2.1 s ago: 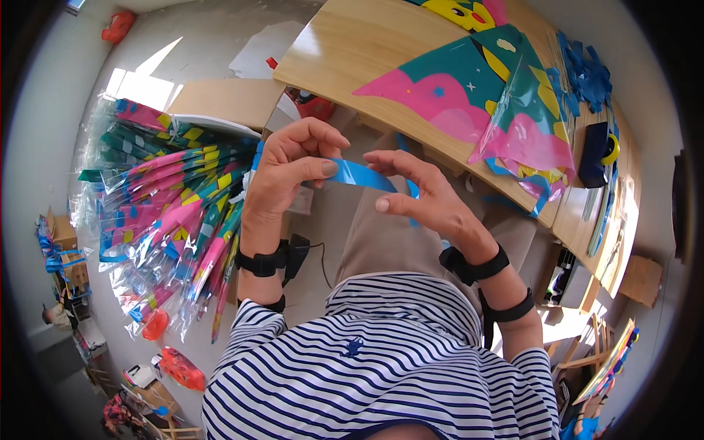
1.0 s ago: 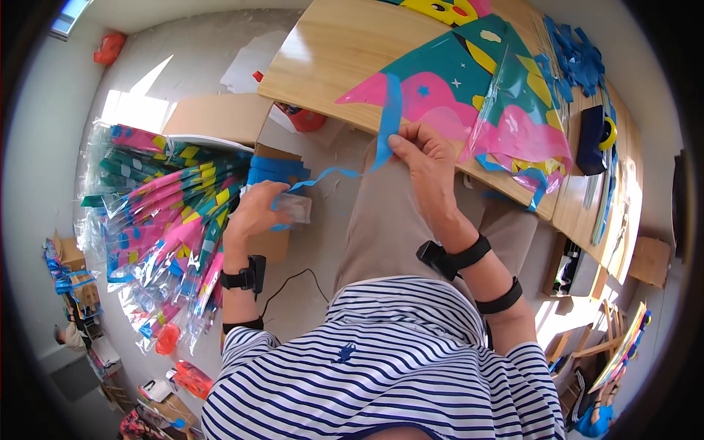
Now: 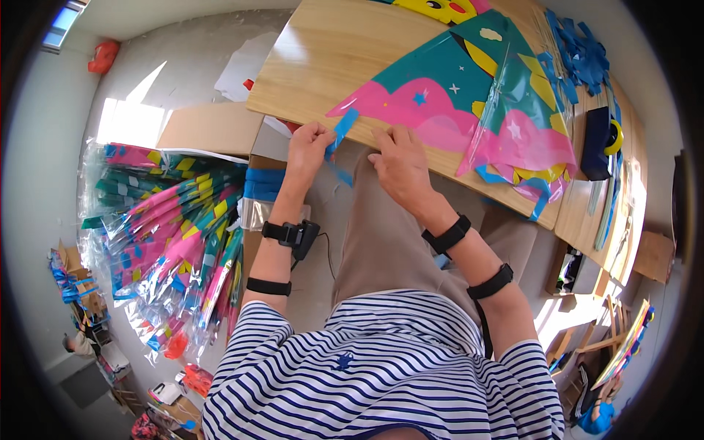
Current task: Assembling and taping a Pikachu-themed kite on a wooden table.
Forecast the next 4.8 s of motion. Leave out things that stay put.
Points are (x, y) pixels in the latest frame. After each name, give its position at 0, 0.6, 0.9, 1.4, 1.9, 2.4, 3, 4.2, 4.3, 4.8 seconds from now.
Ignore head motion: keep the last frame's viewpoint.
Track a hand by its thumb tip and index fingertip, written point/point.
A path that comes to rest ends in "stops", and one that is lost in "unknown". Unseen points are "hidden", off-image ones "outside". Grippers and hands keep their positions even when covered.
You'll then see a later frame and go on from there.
blue ribbon strip: (337, 139) (340, 137) (340, 138) (355, 124) (356, 122) (356, 119) (355, 118) (342, 115) stops
left hand: (335, 134)/(332, 139) (336, 134)/(332, 139) (331, 136)/(325, 133) (350, 148)/(353, 121) (350, 149)/(353, 120) (349, 149)/(355, 119) (349, 150)/(355, 119) (335, 153)/(339, 120) stops
right hand: (377, 157)/(378, 132) (361, 148)/(362, 117) (362, 150)/(363, 118) (366, 148)/(362, 117) (365, 150)/(361, 118) (367, 148)/(362, 117) (367, 150)/(361, 117) (605, 158)/(601, 161) stops

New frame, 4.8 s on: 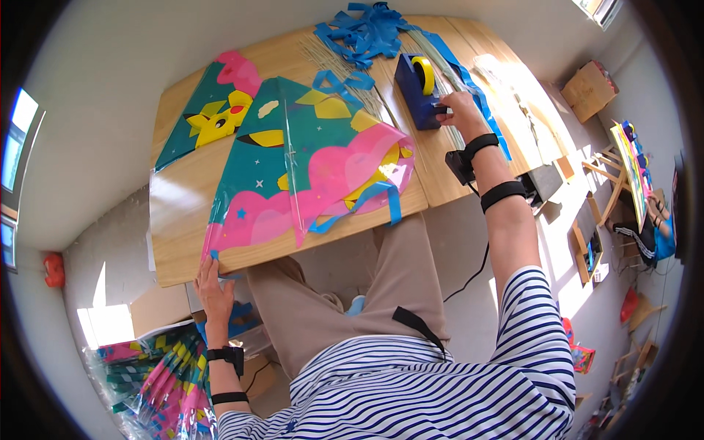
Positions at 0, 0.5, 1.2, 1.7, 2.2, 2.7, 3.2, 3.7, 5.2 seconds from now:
right hand: (438, 95)/(440, 99) (441, 111)/(441, 109) (449, 121)/(447, 125) (443, 112)/(442, 118) (442, 124)/(442, 128) (237, 211)/(243, 206) (222, 240)/(224, 235) (226, 239)/(227, 236) (227, 241)/(229, 233)

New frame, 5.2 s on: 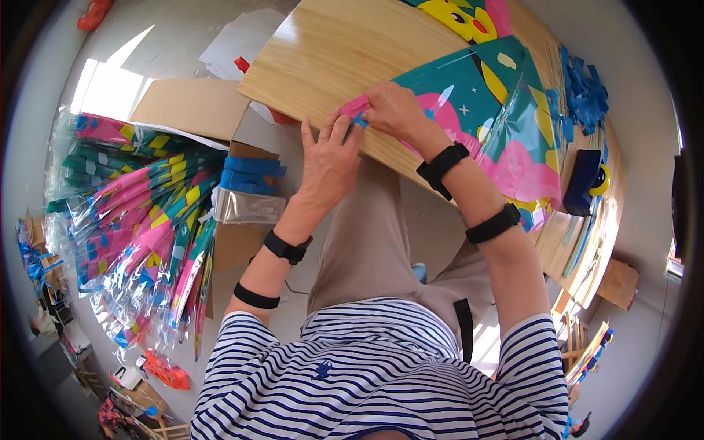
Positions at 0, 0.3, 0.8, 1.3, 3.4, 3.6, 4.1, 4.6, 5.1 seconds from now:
Pikachu kite: (495, 118) (495, 118) (495, 118) (495, 118) (461, 111) (460, 110) (474, 118) (464, 117) (461, 115)
blue ribbon strip: (359, 122) (363, 119) (362, 119) (362, 118) (288, 81) (276, 89) (266, 65) stops
left hand: (353, 157)/(359, 126) (358, 154)/(366, 126) (362, 155)/(365, 131) (361, 156)/(365, 133) (347, 106)/(337, 81) (359, 113)/(353, 86) (378, 127)/(374, 100) (361, 95)/(354, 68) (370, 105)/(357, 70)
right hand: (366, 113)/(374, 107) (371, 112)/(374, 107) (362, 111)/(378, 104) (372, 103)/(388, 99) (491, 202)/(504, 192) (432, 199)/(443, 180) (524, 192)/(529, 185) (567, 220)/(570, 219) (537, 166)/(544, 167)

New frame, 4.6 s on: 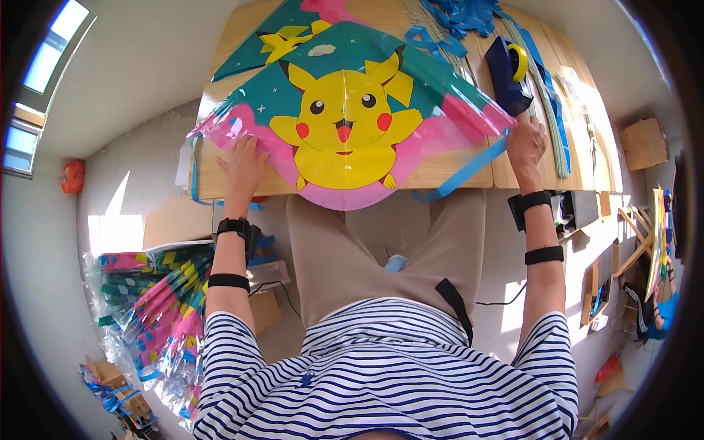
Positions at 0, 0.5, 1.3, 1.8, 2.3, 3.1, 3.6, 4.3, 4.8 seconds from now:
Pikachu kite: (344, 115) (345, 115) (355, 99) (361, 91) (351, 99) stops
blue ribbon strip: (435, 44) (435, 44) (435, 44) (437, 41) (462, 45) (356, 239) (358, 259) (360, 238) (346, 247)
left hand: (266, 154)/(253, 138) (276, 157)/(255, 139) (289, 138)/(264, 121) (321, 163)/(304, 131) (318, 161)/(300, 131) (355, 248)/(358, 253) (325, 275)/(324, 279) (286, 284)/(288, 282) (336, 235)/(339, 222)
right hand: (515, 124)/(518, 121) (451, 102)/(459, 97) (460, 78)/(463, 79) (449, 61)/(456, 58) (474, 58)/(482, 52) (367, 256)/(368, 259) (397, 199)/(378, 211) (382, 203)/(365, 209) (348, 238)/(339, 242)

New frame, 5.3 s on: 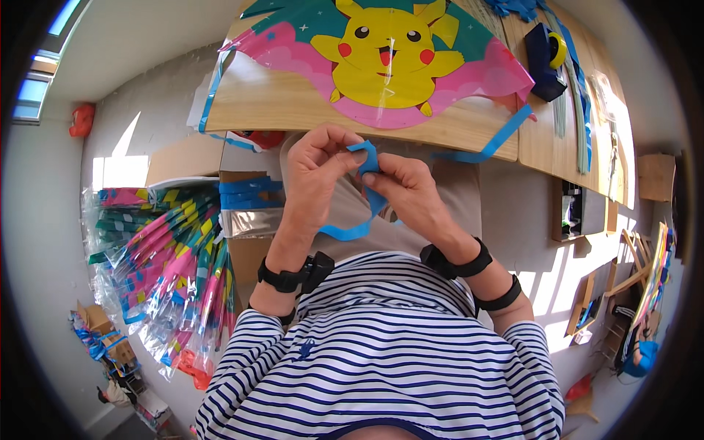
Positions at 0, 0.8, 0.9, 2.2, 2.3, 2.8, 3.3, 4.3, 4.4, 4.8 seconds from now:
blue ribbon strip: (372, 187) (362, 200) (362, 198) (380, 169) (383, 171) (372, 176) (370, 183) (371, 178) stops
left hand: (360, 156)/(358, 146) (360, 190)/(361, 187) (361, 189)/(362, 183) (356, 129)/(360, 130) (354, 123)/(358, 124) (368, 150)/(370, 132) (360, 154)/(367, 131) (356, 155)/(370, 131) stops
right hand: (371, 175)/(367, 179) (386, 162)/(358, 155) (384, 168)/(359, 162) (371, 153)/(374, 154) (375, 149)/(377, 150) (369, 151)/(367, 151) (364, 154)/(362, 153) (387, 144)/(379, 113) stops

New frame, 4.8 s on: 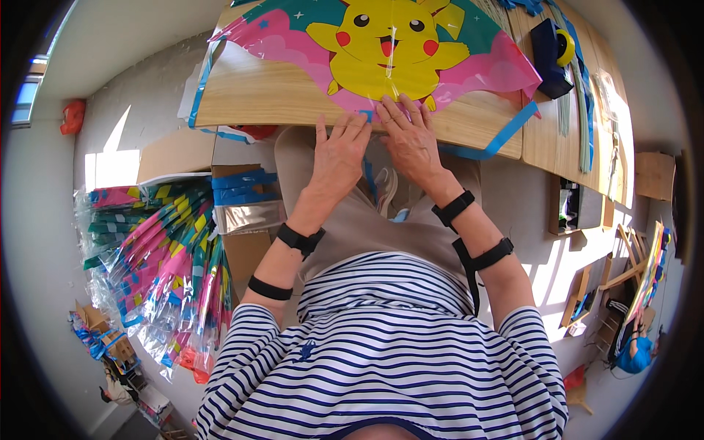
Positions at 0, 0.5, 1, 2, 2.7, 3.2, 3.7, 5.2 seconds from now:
blue ribbon strip: (368, 172) (369, 172) (357, 144) outside (513, 11) (512, 21) stops
wide blue ribbon strip: hidden hidden hidden hidden hidden (584, 105) (579, 101) (358, 39)
left hand: (352, 148)/(368, 124) (351, 150)/(365, 126) (347, 148)/(362, 126) (304, 155)/(306, 132) (318, 159)/(323, 142) (321, 166)/(324, 153) (325, 170)/(326, 159) outside
right hand: (386, 140)/(380, 106) (382, 155)/(382, 139) (350, 158)/(350, 159) unknown

